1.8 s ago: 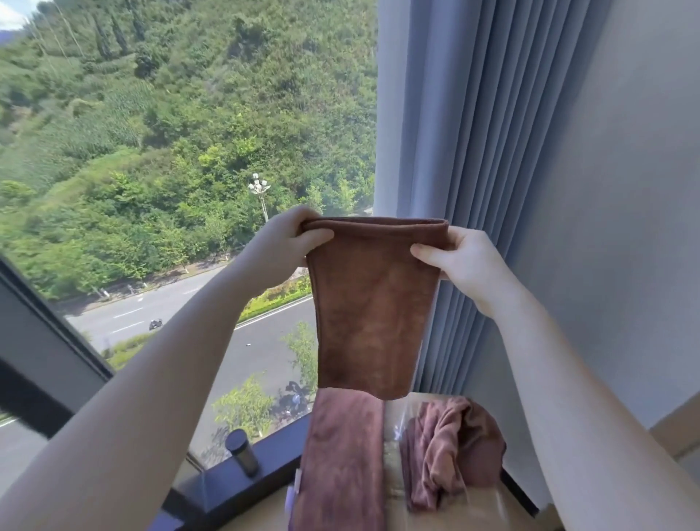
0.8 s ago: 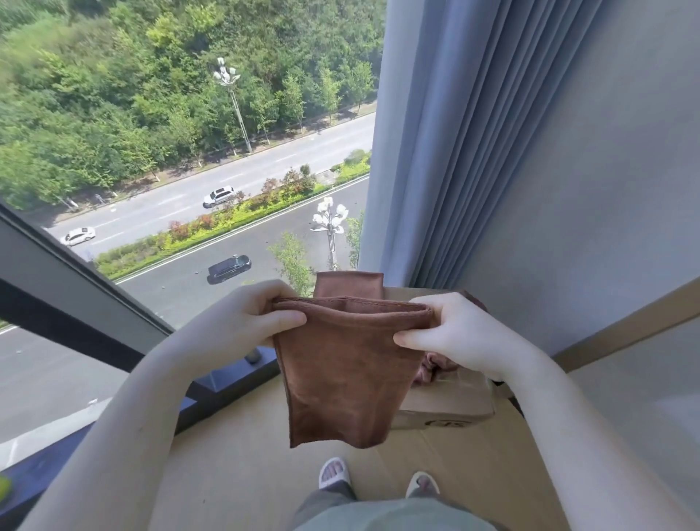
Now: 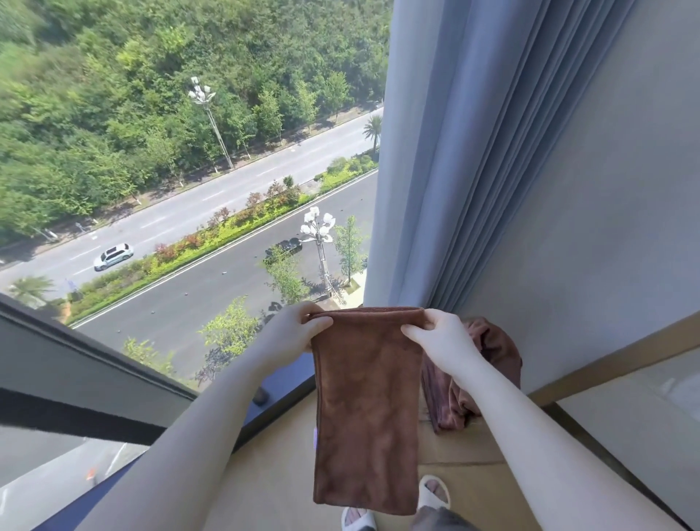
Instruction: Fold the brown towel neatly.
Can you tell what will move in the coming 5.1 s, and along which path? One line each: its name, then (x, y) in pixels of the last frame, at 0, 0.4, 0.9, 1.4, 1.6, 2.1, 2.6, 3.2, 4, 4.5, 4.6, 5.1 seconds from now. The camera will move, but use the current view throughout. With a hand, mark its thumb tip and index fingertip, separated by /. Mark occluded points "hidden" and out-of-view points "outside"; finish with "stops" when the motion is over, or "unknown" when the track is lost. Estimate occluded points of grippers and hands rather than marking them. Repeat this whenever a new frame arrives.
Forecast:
brown towel: (367, 407) (373, 349) (367, 340) (366, 348) (382, 336) stops
brown towel: (481, 367) (481, 367) (481, 367) (481, 367) (481, 367) (468, 371) (481, 354) (498, 299) (578, 228) (626, 190) (624, 188) (652, 154)
left hand: (328, 315)/(328, 320) (335, 299)/(338, 301) (331, 306)/(339, 308) (332, 312)/(337, 313) (341, 297)/(347, 293) (445, 341)/(451, 339) (459, 323)/(461, 309) (477, 253)/(484, 233) (577, 84)/(599, 93) outside (595, 16)/(613, 3) (472, 280)/(472, 262)
right hand: (402, 324)/(399, 319) (396, 307)/(394, 307) (391, 311)/(391, 317) (387, 315)/(396, 318) (429, 304)/(429, 303) (490, 348)/(489, 345) (489, 317)/(491, 317) (570, 211)/(562, 206) (628, 87)/(639, 31) (663, 4)/(637, 33) (672, 1)/(628, 23) outside

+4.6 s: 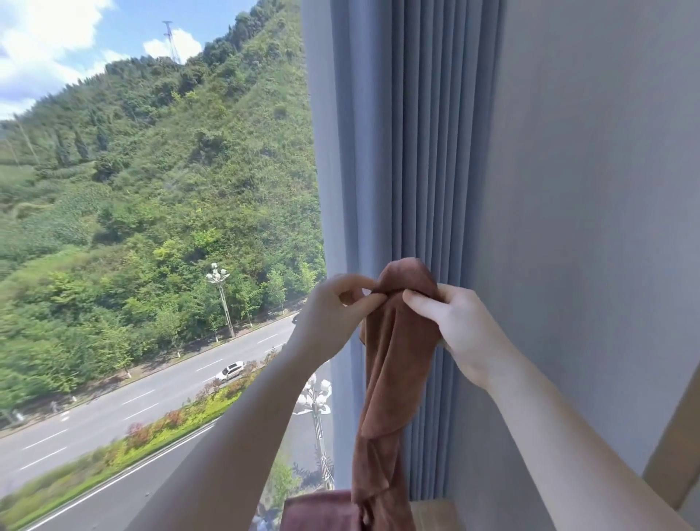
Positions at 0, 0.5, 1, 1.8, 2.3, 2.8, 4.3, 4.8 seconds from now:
brown towel: (394, 383) (399, 366) (415, 374) (402, 396) (394, 393) (389, 411) (382, 404) (392, 396)
left hand: (381, 294)/(382, 292) (380, 448)/(386, 431) (399, 432)/(400, 420) (398, 296)/(402, 287) (382, 297)/(385, 293) (356, 338)/(356, 332) (301, 331)/(280, 315) (283, 312)/(283, 316)
right hand: (405, 292)/(394, 299) (421, 258)/(399, 262) (462, 259)/(436, 264) (425, 335)/(404, 357) (444, 340)/(393, 362) (445, 309)/(403, 325) (439, 308)/(421, 302) (466, 286)/(477, 268)

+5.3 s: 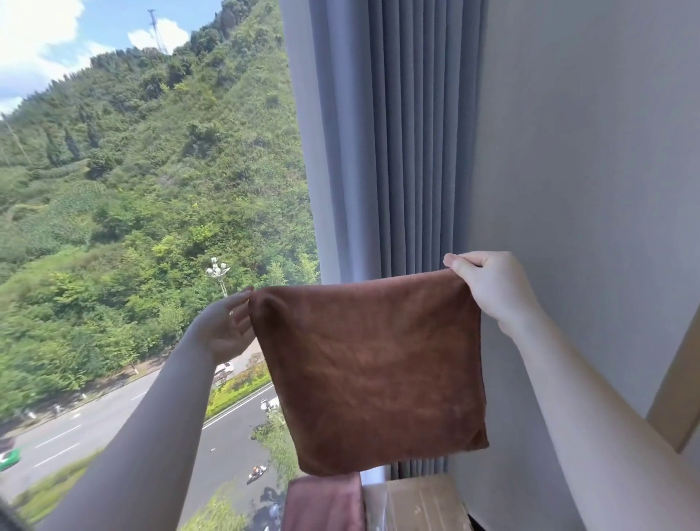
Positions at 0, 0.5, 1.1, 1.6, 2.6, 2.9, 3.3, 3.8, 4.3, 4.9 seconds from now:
brown towel: (377, 370) (364, 354) (371, 360) (386, 360) (404, 352) (402, 348) (399, 353) (404, 384) (401, 406) (390, 388)
left hand: (256, 296)/(260, 294) (257, 293)/(267, 295) (267, 296)/(270, 289) (275, 299)/(274, 294) (285, 274)/(289, 276) (287, 274)/(289, 270) (287, 290)/(296, 284) (319, 306)/(320, 297) (371, 303)/(382, 298) (400, 301)/(410, 300)
right hand: (448, 252)/(443, 268) (459, 270)/(444, 261) (465, 276)/(466, 264) (480, 283)/(473, 280) (514, 265)/(506, 267) (515, 259)/(507, 262) (514, 266)/(504, 275) (470, 283)/(467, 295) (440, 303)/(421, 307) (432, 307)/(410, 279)

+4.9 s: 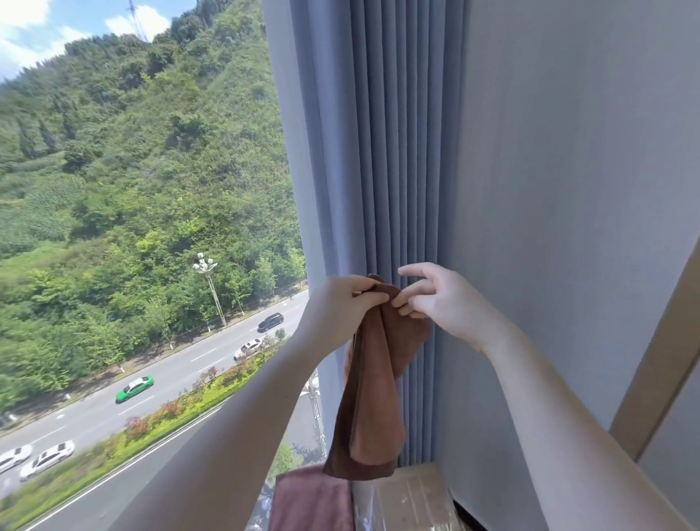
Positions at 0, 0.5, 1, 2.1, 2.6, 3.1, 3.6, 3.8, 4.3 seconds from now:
brown towel: (374, 381) (371, 360) (353, 361) (383, 366) (398, 380) (365, 347) (341, 335) (342, 352) (359, 366)
left hand: (383, 294)/(393, 293) (348, 271)/(355, 270) (328, 281)/(335, 282) (341, 285)/(341, 260) (396, 272)/(402, 271) (380, 236)/(386, 234) (364, 228)/(370, 225) (367, 251)/(373, 246) (309, 319)/(308, 322)
right hand: (415, 300)/(394, 272) (404, 335)/(413, 337) (415, 302)/(418, 297) (386, 290)/(384, 286) (385, 315)/(387, 304) (389, 387)/(382, 377) (373, 379)/(364, 346) (352, 302)/(348, 289) (359, 312)/(360, 302)

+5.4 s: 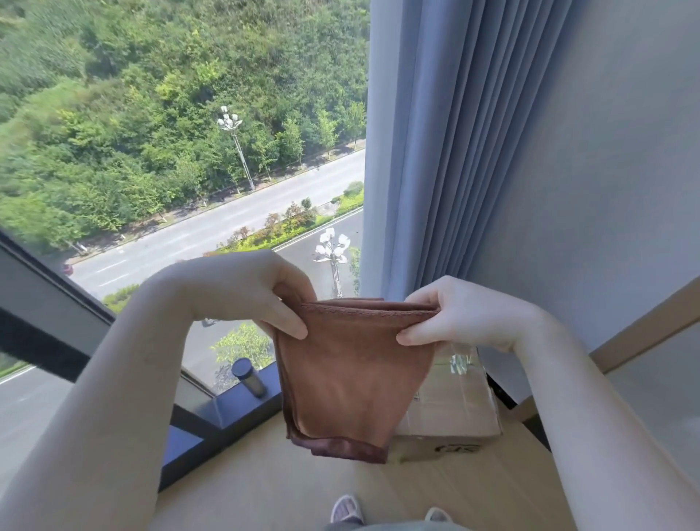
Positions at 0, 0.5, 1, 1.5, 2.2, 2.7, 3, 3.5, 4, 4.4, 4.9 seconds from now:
brown towel: (350, 372) (342, 367) (347, 356) (354, 362) (351, 363) (351, 352) (351, 356) (351, 353) (350, 354) (345, 356) (324, 350)
left hand: (303, 330)/(314, 319) (309, 312)/(317, 305) (310, 287)/(328, 293) (325, 292)/(333, 292) (320, 291)/(325, 296) (326, 303)/(328, 299) (334, 303)/(327, 290) (331, 307)/(330, 294) (320, 310)/(325, 300) (325, 317)/(324, 316) (286, 305)/(285, 296)
right hand: (397, 335)/(390, 333) (384, 315)/(384, 317) (378, 293)/(376, 294) (385, 300)/(387, 301) (382, 300)/(391, 297) (382, 312)/(387, 308) (379, 307)/(396, 296) (378, 311)/(380, 311) (373, 310)/(367, 307) (375, 316)/(362, 310) (358, 303)/(338, 295)

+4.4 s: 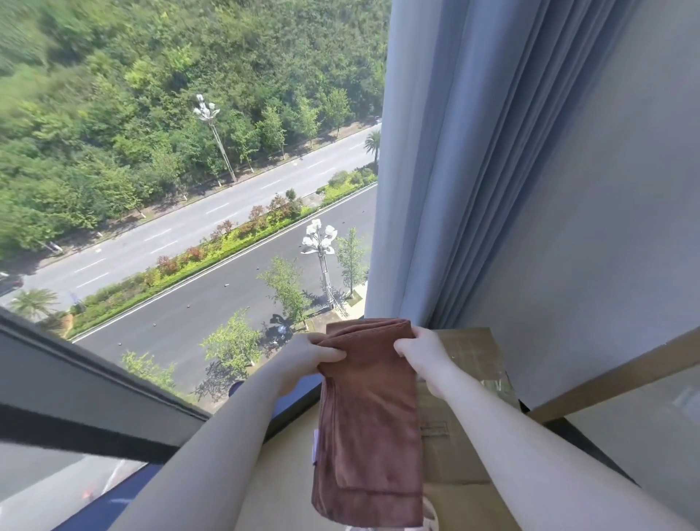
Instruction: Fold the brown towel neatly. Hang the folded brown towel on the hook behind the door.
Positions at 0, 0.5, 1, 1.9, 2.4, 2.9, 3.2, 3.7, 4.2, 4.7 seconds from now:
brown towel: (372, 405) (362, 425) outside hidden hidden hidden hidden hidden hidden hidden
left hand: (344, 358)/(342, 355) (310, 371)/(306, 356) outside unknown
right hand: (404, 354)/(388, 347) (398, 359)/(373, 349) (265, 450)/(256, 473) unknown

